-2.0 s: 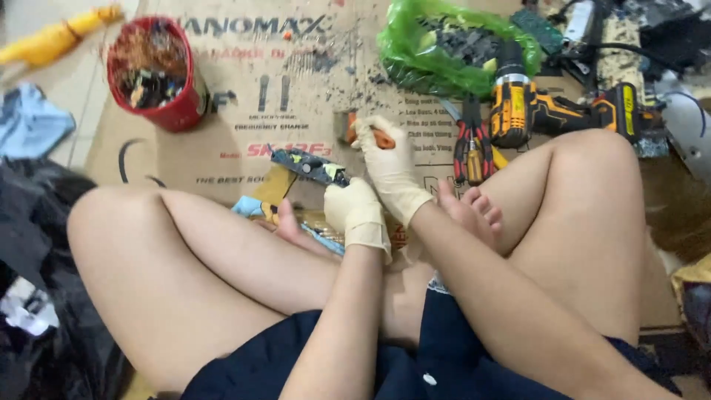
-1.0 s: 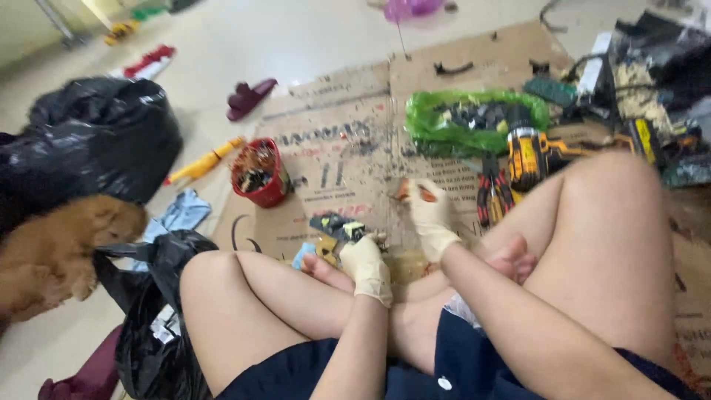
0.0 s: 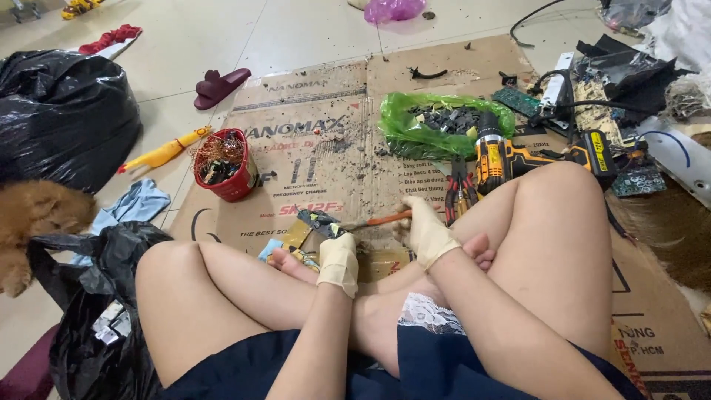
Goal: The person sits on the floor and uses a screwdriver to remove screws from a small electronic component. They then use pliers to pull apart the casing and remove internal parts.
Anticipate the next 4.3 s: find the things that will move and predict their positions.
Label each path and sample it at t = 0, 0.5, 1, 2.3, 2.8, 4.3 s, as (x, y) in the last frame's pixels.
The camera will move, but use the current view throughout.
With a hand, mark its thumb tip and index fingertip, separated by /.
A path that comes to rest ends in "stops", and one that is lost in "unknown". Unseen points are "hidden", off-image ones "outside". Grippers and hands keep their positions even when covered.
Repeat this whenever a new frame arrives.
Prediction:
small circuit board: (322, 224) (326, 227) (331, 211) (369, 203) (362, 205) (356, 209)
orange-handled paintbrush: (380, 220) (387, 193) (383, 184) (358, 158) stops
screwdriver with amber handle: (462, 201) (462, 201) (462, 201) (419, 201) (389, 203) (399, 209)
left hand: (362, 243)/(350, 247) (358, 239)/(350, 246) (362, 211)/(351, 221) (381, 228)/(375, 234) (376, 220)/(352, 229) (386, 232)/(336, 216)
right hand: (407, 201)/(405, 206) (404, 183)/(403, 183) (382, 198)/(389, 189) (406, 194)/(416, 193) (386, 194)/(375, 193) (376, 199)/(384, 201)

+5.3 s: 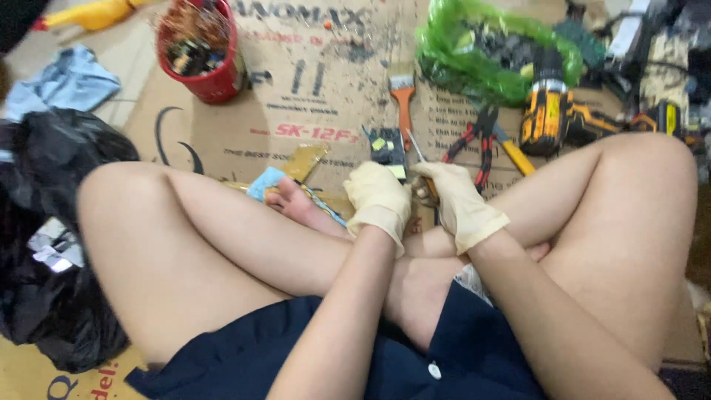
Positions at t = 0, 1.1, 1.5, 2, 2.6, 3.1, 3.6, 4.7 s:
small circuit board: (388, 154) (396, 167) (400, 173) hidden hidden (414, 168) (398, 166) (391, 164)
screwdriver with amber handle: (425, 172) (448, 145) (452, 161) (479, 145) (488, 153) (486, 153) (472, 168) (438, 190)
left hand: (414, 193)/(373, 172) (393, 105)/(377, 95) (381, 114)/(363, 106) (409, 123)/(386, 118) (439, 162)/(405, 156) (432, 177)/(395, 175) (421, 188)/(377, 185) (415, 190)/(393, 198)
right hand: (416, 168)/(419, 171) (437, 136)/(440, 142) (440, 146)/(444, 153) (466, 132)/(466, 141) (480, 143)/(480, 148) (476, 142)/(475, 145) (473, 156)/(467, 177) (438, 192)/(433, 203)

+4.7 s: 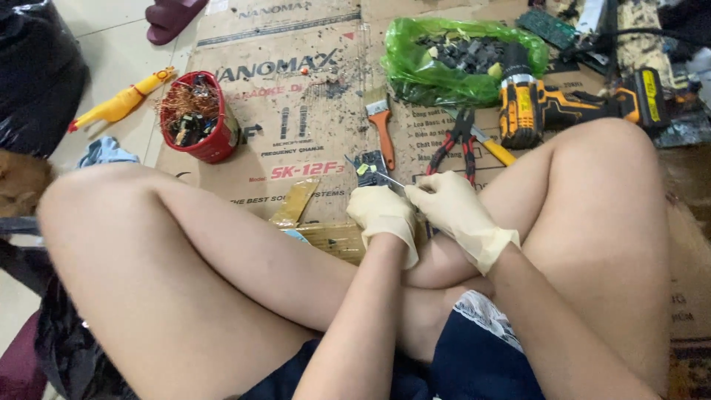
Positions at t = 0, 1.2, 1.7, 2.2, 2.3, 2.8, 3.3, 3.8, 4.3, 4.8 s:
screwdriver with amber handle: (409, 190) (410, 186) (420, 188) (404, 179) (400, 177) (385, 178) (387, 183) (387, 187) (391, 176) (388, 191)
left hand: (398, 195)/(381, 206) (402, 201)/(359, 202) (409, 203)/(371, 200) (398, 198)/(349, 187) (398, 197)/(350, 187) (395, 195)/(365, 189) (388, 196)/(368, 188) (378, 189)/(371, 188) (394, 196)/(372, 194) (376, 193)/(370, 195)
right hand: (408, 191)/(409, 202) (413, 182)/(418, 194) (416, 196)/(419, 184) (413, 180)/(410, 174) (408, 179)/(406, 173) (392, 174)/(398, 185) (383, 182)/(404, 197) (399, 186)/(402, 186) (401, 176)/(403, 179) (395, 200)/(403, 203)

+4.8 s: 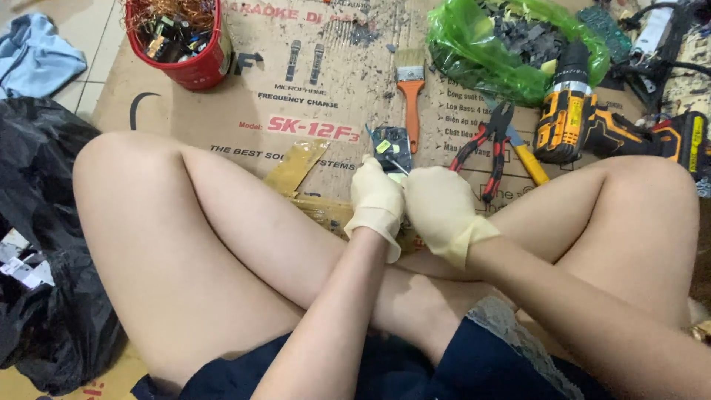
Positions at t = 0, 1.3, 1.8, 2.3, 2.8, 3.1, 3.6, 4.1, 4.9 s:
small circuit board: (392, 153) (395, 167) (376, 199) (375, 192) (372, 170) (372, 195) (371, 199) (366, 197) (384, 250)
screwdriver with amber handle: (405, 173) outside outside outside outside outside outside outside (706, 230)
left hand: (390, 171)/(381, 171) (400, 172)/(401, 168) (436, 171)/(435, 164) (434, 170)/(430, 167) (418, 171)/(420, 162) (424, 168)/(423, 163) (424, 169)/(421, 164) (426, 171)/(423, 166) (418, 152)/(408, 159)
right hand: (412, 186)/(419, 192) outside outside outside outside outside outside outside outside

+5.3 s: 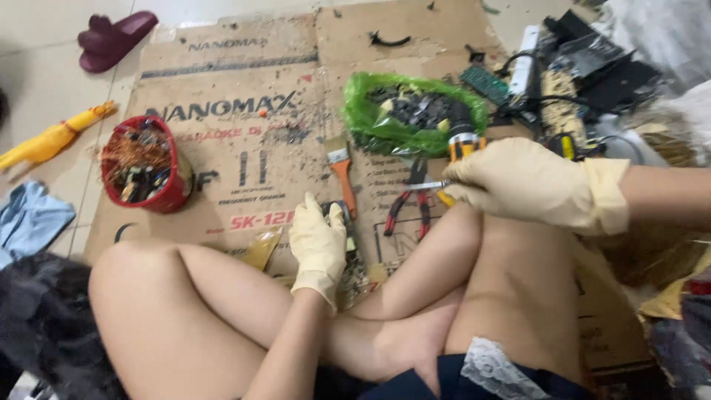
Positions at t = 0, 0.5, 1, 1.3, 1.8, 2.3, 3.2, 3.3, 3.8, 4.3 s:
small circuit board: (347, 250) (341, 215) (339, 213) stops
screwdriver with amber handle: (440, 184) (396, 214) (361, 215) (348, 203) (348, 211) (348, 218) (350, 219) (344, 207) (338, 192) (345, 204)
left hand: (338, 209)/(313, 192) (367, 233)/(331, 233) (360, 229)/(333, 226) (357, 228)/(325, 229) (349, 229)/(325, 229) (354, 229)/(328, 227) (351, 234)/(325, 229) (352, 234)/(326, 229) (348, 225)/(323, 226) (348, 226)/(333, 228)
right hand: (457, 195)/(453, 183) (396, 220)/(397, 218) (373, 217)/(367, 216) (354, 199)/(368, 202) (339, 210)/(355, 212) (347, 220)/(366, 226) (348, 219)/(361, 224) (349, 208)/(360, 215) (349, 189)/(361, 189) (350, 207)/(359, 212)

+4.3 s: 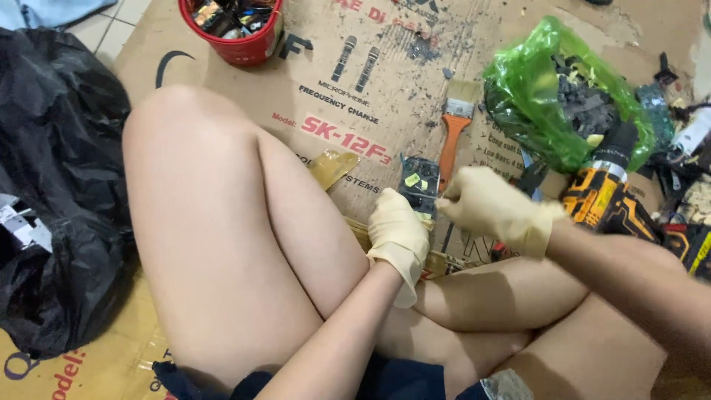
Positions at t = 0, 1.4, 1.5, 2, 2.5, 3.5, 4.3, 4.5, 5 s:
small circuit board: (419, 192) (440, 187) (444, 187) (446, 193) (447, 191) (408, 202) (444, 221) stops
screwdriver with amber handle: (438, 199) (499, 222) (502, 227) (495, 230) (506, 212) (518, 233) (555, 230) (542, 230) (526, 235)
left hand: (422, 217)/(402, 209) (418, 233)/(412, 220) (419, 231)/(415, 216) (418, 217)/(421, 203) (423, 222)/(428, 212) (428, 222)/(417, 209) (470, 232)/(465, 223) (471, 236)/(464, 228) (468, 227)/(465, 215)
right hand: (443, 206)/(448, 214) (497, 229)/(500, 218) (508, 238)/(512, 221) (505, 240)/(505, 226) (526, 217)/(526, 210) (530, 236)/(511, 245) (528, 240)/(533, 224) (525, 243)/(527, 228) (515, 248)/(509, 243)

